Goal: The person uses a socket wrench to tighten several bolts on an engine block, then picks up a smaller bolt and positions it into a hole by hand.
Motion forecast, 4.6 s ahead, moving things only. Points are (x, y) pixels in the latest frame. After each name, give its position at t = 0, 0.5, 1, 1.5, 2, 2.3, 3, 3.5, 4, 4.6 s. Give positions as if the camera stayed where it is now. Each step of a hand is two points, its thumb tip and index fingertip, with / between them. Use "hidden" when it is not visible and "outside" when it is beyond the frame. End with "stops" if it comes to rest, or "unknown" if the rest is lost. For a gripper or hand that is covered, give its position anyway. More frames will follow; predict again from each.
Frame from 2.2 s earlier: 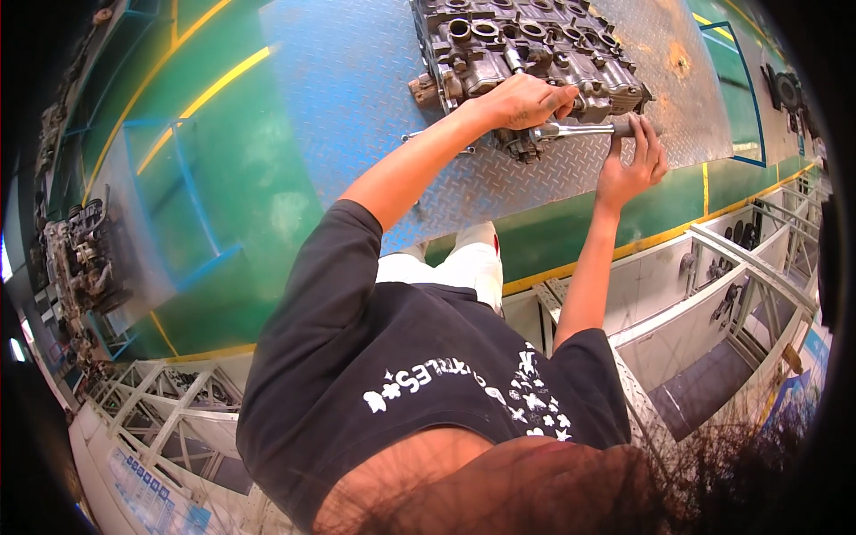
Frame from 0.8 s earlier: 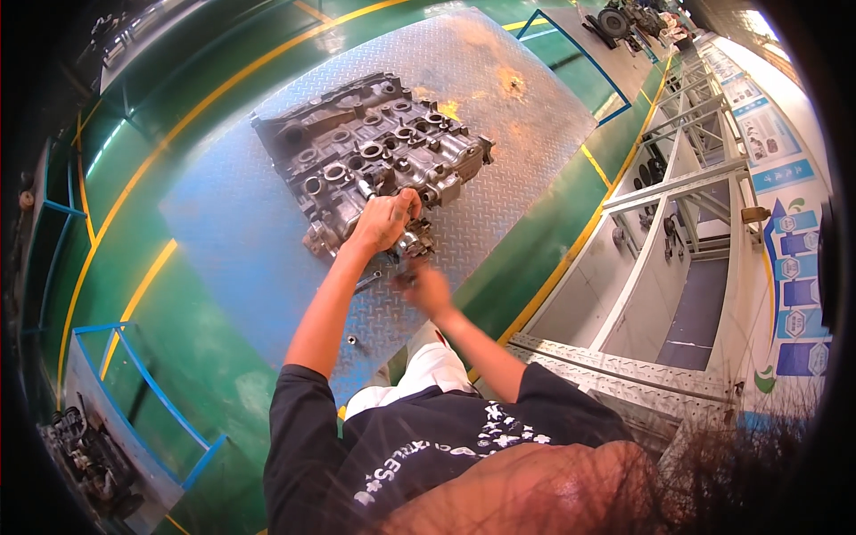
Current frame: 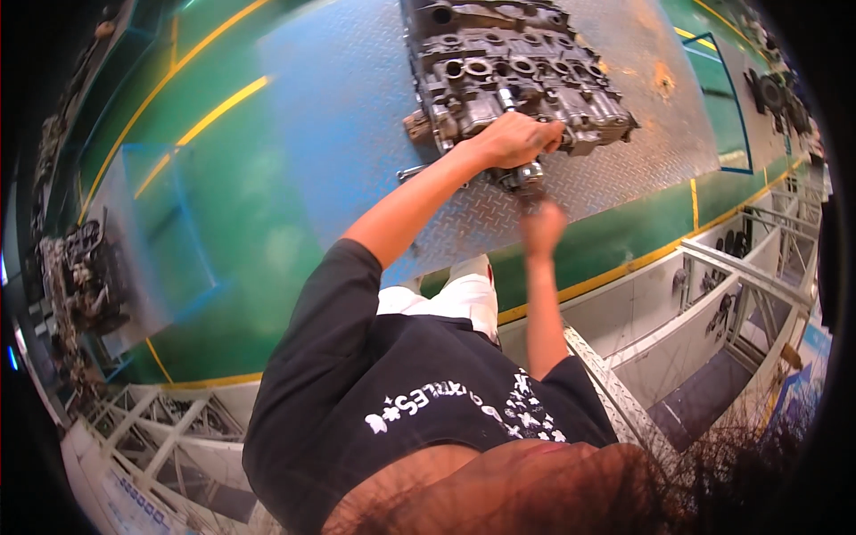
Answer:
chrome ratchet wrench with extension and socket: (531, 175) (520, 175) (548, 166) (520, 173) (526, 177) (523, 173) (518, 171) (535, 171) (545, 167) (526, 175)
left hand: (549, 139)/(545, 141) (557, 123)/(541, 151) (556, 121)/(540, 147) (557, 120)/(541, 149) (560, 125)/(544, 151) (557, 122)/(539, 150) (554, 116)/(540, 146) (560, 135)/(553, 140) (554, 126)/(537, 145) (555, 124)/(535, 147)
right hand: (518, 194)/(531, 188) (477, 202)/(490, 199) (598, 166)/(620, 154) (488, 202)/(501, 198) (498, 205)/(512, 197) (505, 201)/(514, 193) (468, 208)/(479, 205) (513, 199)/(521, 194) (592, 168)/(611, 159) (541, 186)/(556, 182)

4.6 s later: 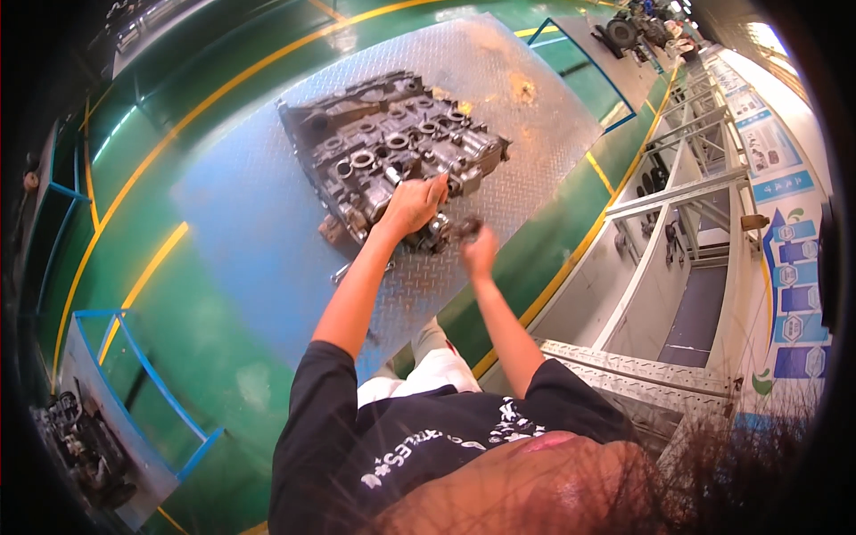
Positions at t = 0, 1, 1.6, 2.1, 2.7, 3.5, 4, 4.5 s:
chrome ratchet wrench with extension and socket: (440, 229) (434, 213) (410, 196) (427, 206) (435, 231) (434, 227) (428, 231) (428, 231)
left hand: (444, 176)/(437, 202) (432, 141)/(427, 168) (407, 137)/(405, 163) (439, 158)/(425, 178) (444, 191)/(439, 195) (416, 221)/(432, 215) (441, 216)/(426, 207) (436, 213)/(426, 207)
right hand: (457, 232)/(468, 223) (507, 410)/(498, 409) (449, 439)/(439, 442) (485, 332)/(477, 328) (428, 259)/(436, 239) (459, 235)/(466, 222) (429, 261)/(434, 240) (415, 279)/(420, 266)

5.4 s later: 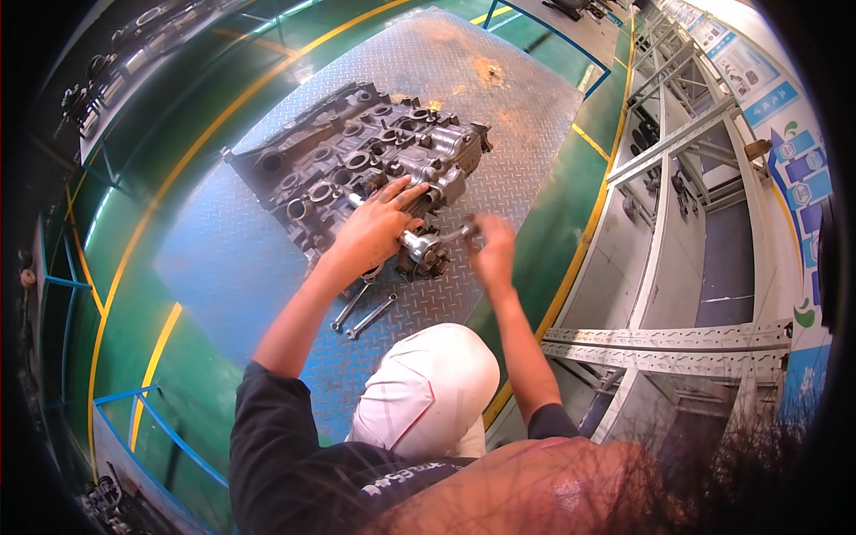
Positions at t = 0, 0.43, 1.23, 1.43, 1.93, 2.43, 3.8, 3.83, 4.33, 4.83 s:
chrome ratchet wrench with extension and socket: (427, 247) (419, 257) (420, 255) (430, 242) (423, 251) (449, 249) (452, 246) (452, 246) (451, 249) (457, 240)
left hand: (408, 233)/(412, 225) (405, 233)/(411, 224) (406, 235)/(409, 224) (407, 234)/(413, 223) (406, 233)/(414, 223) (409, 230)/(425, 217) stops
right hand: (457, 248)/(462, 226) (406, 313)/(409, 298) (412, 299)/(420, 281) (478, 203)/(487, 178) (420, 294)/(427, 273) (423, 308)/(429, 292) (420, 296)/(421, 289) (418, 300)/(417, 289) (417, 298)/(419, 294) (435, 272)/(442, 264)

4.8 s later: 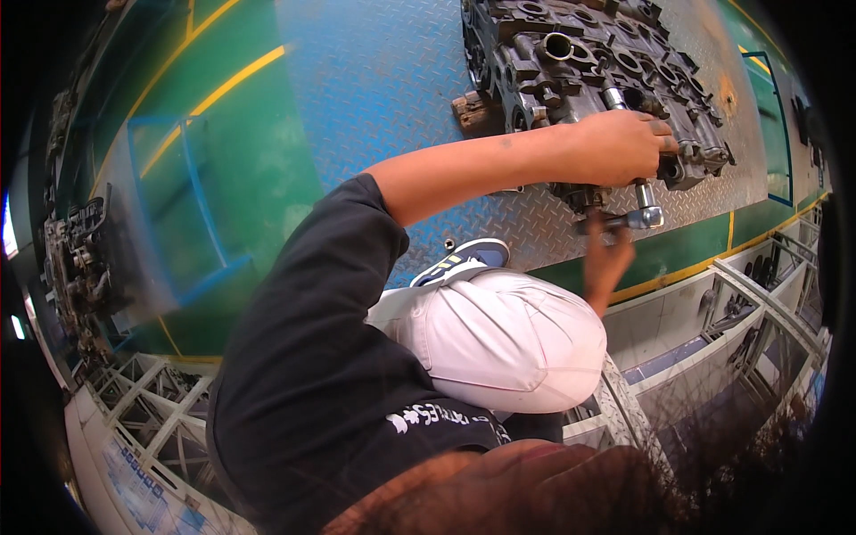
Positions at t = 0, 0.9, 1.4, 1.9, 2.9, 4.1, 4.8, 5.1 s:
chrome ratchet wrench with extension and socket: (643, 218) (644, 225) (645, 249) (634, 221) (608, 205) (610, 203) (618, 207) (639, 208)
left hand: (630, 172)/(642, 170) (629, 190)/(647, 191) (635, 209)/(652, 203) (624, 190)/(664, 185) (609, 181)/(648, 181) (630, 196)/(648, 182) (616, 189)/(656, 187) (615, 182)/(651, 181)
right hand: (595, 218)/(604, 215) (554, 244)/(561, 239) (575, 248)/(578, 247) (605, 226)/(611, 221) (568, 225)/(582, 214) (555, 233)/(568, 221) (543, 235)/(554, 228) (679, 214)/(699, 210)

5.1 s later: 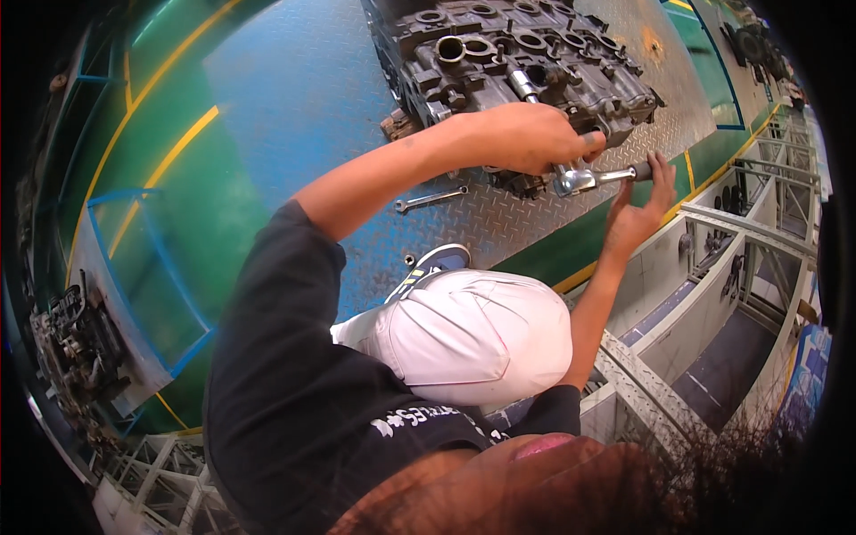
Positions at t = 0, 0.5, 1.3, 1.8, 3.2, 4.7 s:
chrome ratchet wrench with extension and socket: (578, 179) (572, 188) (565, 185) (558, 181) (566, 214) (486, 189)
left hand: (546, 161)/(582, 150) (546, 166)/(576, 155) (540, 165)/(574, 151) (551, 165)/(578, 149) (555, 205)/(584, 190) (499, 161)/(506, 150)
right hand: (621, 174)/(640, 164) (597, 198)/(611, 184) (565, 195)/(585, 189) (525, 212)/(543, 206) (592, 218)/(605, 203) (479, 214)/(489, 205)

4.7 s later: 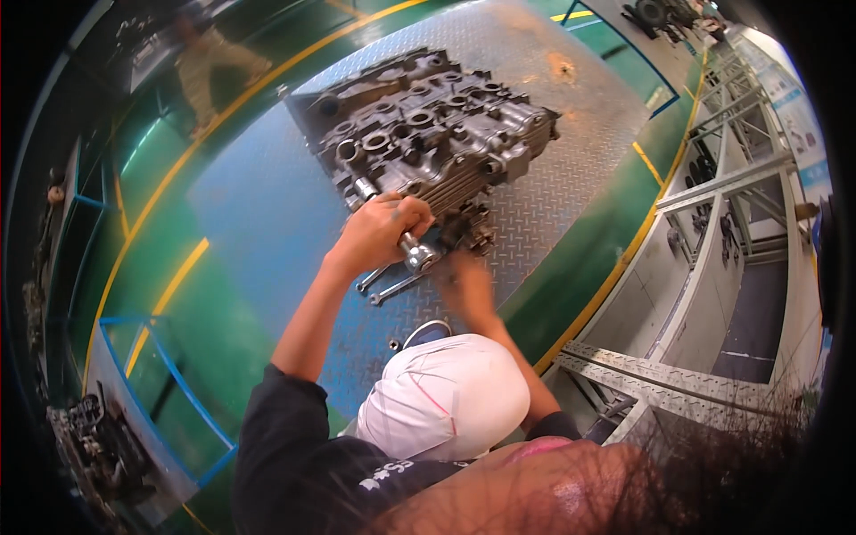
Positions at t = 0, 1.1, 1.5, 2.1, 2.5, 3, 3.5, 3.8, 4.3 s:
chrome ratchet wrench with extension and socket: (421, 257) (404, 249) (426, 243) (447, 245) (465, 232) (449, 236) (456, 233) (449, 240) (469, 228)
left hand: (419, 229)/(418, 216) (416, 216)/(416, 207) (422, 215)/(427, 205) (439, 233)/(445, 215) (441, 226)/(444, 211) (440, 231)/(446, 210) (446, 234)/(453, 211) (441, 231)/(449, 209) (465, 228)/(488, 208)
right hand: (429, 281)/(435, 271) (432, 290)/(440, 274) (430, 290)/(437, 275) (421, 295)/(420, 286) (445, 257)/(455, 249) (485, 230)/(494, 218) (493, 249)/(494, 237) (419, 283)/(420, 284) (459, 264)/(469, 256)

